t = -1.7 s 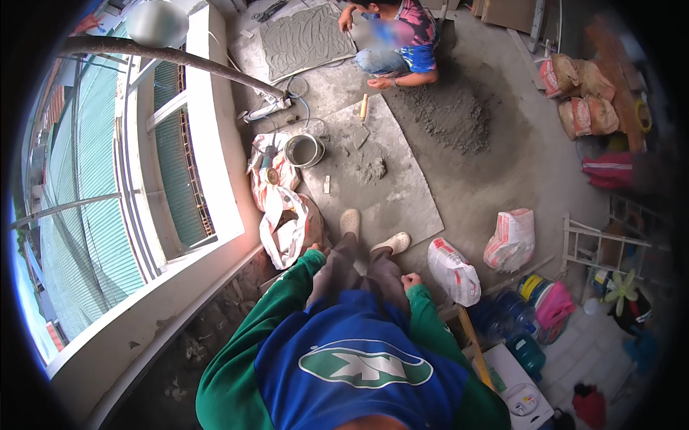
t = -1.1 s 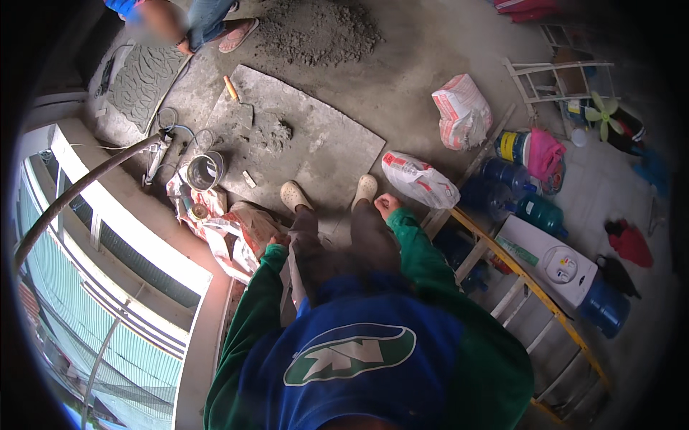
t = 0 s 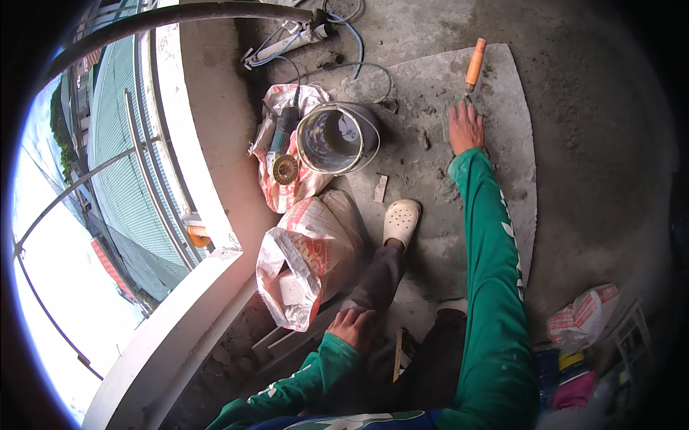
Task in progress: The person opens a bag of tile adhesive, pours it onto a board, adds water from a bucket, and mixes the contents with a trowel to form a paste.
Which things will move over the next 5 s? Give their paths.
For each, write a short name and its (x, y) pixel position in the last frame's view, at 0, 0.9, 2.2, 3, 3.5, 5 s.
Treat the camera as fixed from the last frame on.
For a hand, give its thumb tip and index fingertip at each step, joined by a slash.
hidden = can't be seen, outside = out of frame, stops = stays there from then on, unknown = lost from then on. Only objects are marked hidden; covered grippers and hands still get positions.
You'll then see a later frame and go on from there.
trowel with orange handle: (469, 92) (498, 317) (495, 417) (504, 406) (500, 404) (496, 429)
left hand: (368, 333)/(371, 312) (362, 320)/(360, 308) (510, 373)/(513, 361) (513, 376)/(515, 364) (514, 371)/(519, 355) (517, 369)/(522, 355)
right hand: (457, 119)/(457, 107) (463, 293)/(467, 290) (467, 387)/(467, 387) (480, 371)/(480, 368) (479, 365)/(473, 364) (477, 386)/(471, 381)

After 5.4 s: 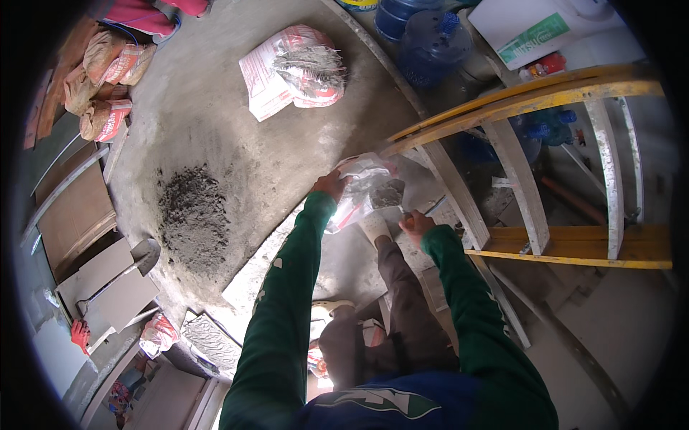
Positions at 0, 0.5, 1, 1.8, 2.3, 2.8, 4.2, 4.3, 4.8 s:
trowel with orange handle: (393, 200) (370, 265) (313, 293) (288, 324) stops
left hand: (350, 175)/(338, 179) (309, 300)/(305, 298) (359, 365)/(362, 365) (312, 317)/(310, 314) (352, 195)/(334, 179) (350, 185)/(334, 184) (341, 181)/(327, 186) (340, 179)/(326, 186) (340, 178)/(331, 188)
right hand: (399, 224)/(409, 220) (378, 292)/(381, 284) (324, 301)/(323, 291) (377, 257)/(376, 251) (360, 216)/(363, 197) (345, 220)/(351, 199) (339, 227)/(341, 225) (339, 225)/(342, 225) (331, 224)/(336, 219)

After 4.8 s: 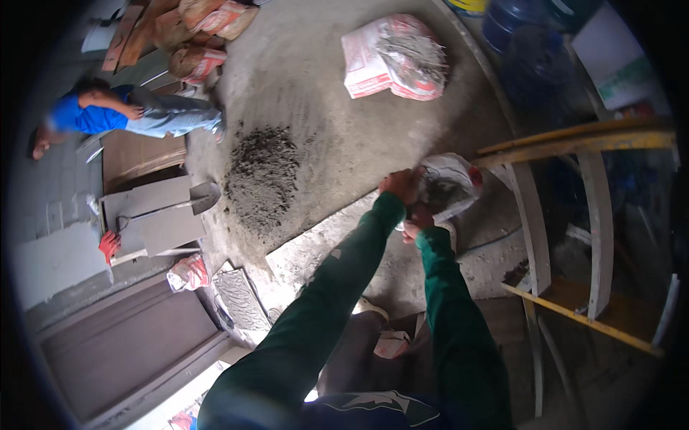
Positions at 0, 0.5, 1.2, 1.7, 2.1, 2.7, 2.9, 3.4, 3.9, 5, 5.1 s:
white and red ABC tile adhesive bag: (444, 188) (435, 180) (433, 182) (430, 193) (430, 196) (432, 195) (435, 193) (437, 195) (434, 194) (439, 199) (436, 194)
left hand: (422, 170)/(410, 180) (418, 162)/(405, 166) (417, 169)/(399, 164) (452, 185)/(466, 166) (451, 173)/(464, 155) (440, 184)/(456, 170) (437, 181)/(458, 174) (444, 179)/(458, 173) (445, 165)/(438, 149) (467, 179)/(474, 168) (471, 186)/(480, 171)
right hand: (400, 217)/(405, 214) (403, 211)/(406, 211) (396, 230)/(403, 219) (452, 206)/(468, 208) (450, 193)/(459, 191) (461, 202)/(462, 202) (464, 203)/(465, 203) (465, 196)/(466, 196) (462, 208)/(469, 212) (415, 252)/(404, 250) (411, 249)/(400, 246)

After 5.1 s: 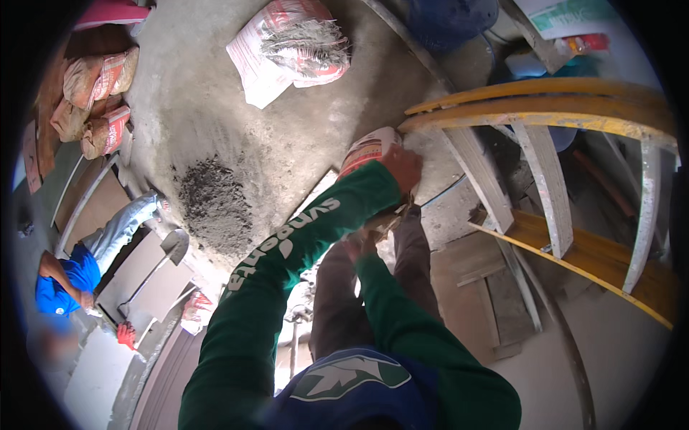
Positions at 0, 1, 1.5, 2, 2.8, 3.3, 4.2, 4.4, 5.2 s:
white and red ABC tile adhesive bag: (375, 172) (381, 170) (343, 174) (318, 173) (328, 152) (361, 166) (352, 240) (343, 238) (329, 251)
left hand: (403, 173)/(408, 154) (384, 177)/(381, 169) (319, 187)/(312, 178) (313, 206)/(308, 205) (330, 184)/(325, 184) (396, 202)/(398, 205) (379, 255)/(388, 247) (369, 251)/(379, 244) (347, 270)/(355, 261)
right hand: (369, 230)/(359, 230) (344, 220)/(343, 212) (365, 216)/(369, 210) (352, 152)/(366, 151) (372, 127)/(392, 124) (407, 122)/(398, 113) (323, 229)/(325, 215) (315, 231)/(318, 217) (304, 243)/(304, 232)

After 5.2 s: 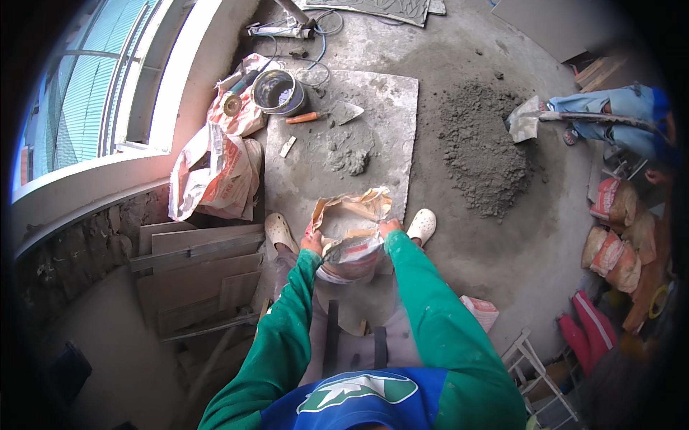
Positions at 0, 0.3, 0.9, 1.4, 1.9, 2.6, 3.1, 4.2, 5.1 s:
white and red ABC tile adhesive bag: (351, 233) (352, 220) (351, 214) (356, 217) (347, 227) (349, 228) (346, 233) (348, 230) (340, 227)
left hand: (319, 231)/(318, 240) (325, 194)/(322, 202) (324, 177)/(322, 181) (313, 217)/(329, 220) (309, 235)/(318, 248) (307, 232)/(322, 233) (305, 240)/(318, 250) (323, 243)/(325, 246) (312, 230)/(313, 235)
right hand: (382, 221)/(387, 226) (383, 189)/(387, 193) (387, 176)/(386, 183) (391, 219)/(379, 220) (387, 230)/(379, 232) (385, 230)/(375, 230) (385, 233)/(375, 235) (383, 233)/(380, 235) (371, 233)/(368, 234)

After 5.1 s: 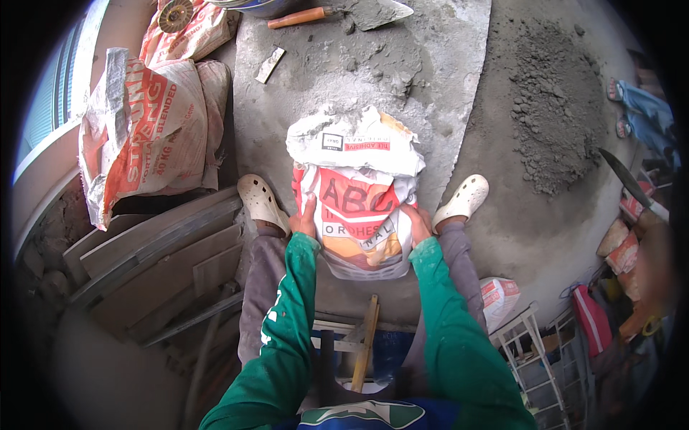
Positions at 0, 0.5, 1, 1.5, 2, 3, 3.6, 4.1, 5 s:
white and red ABC tile adhesive bag: (356, 193) (353, 185) (357, 180) (356, 181) (348, 177) (348, 174) (344, 168) (343, 161) (346, 170)
left hand: (312, 198)/(313, 202) (298, 185)/(306, 190) (301, 183)/(310, 189) (294, 186)/(307, 192) (293, 198)/(304, 209) (283, 179)/(305, 175) (293, 194)/(306, 194) (287, 182)/(308, 182) (303, 167)/(305, 175)
right hand: (404, 206)/(397, 205) (403, 195)/(399, 197) (411, 191)/(408, 200) (414, 189)/(409, 199) (408, 195)/(407, 202) (383, 205)/(398, 207) (395, 180)/(398, 186) (406, 183)/(395, 181) (389, 176)/(385, 186)

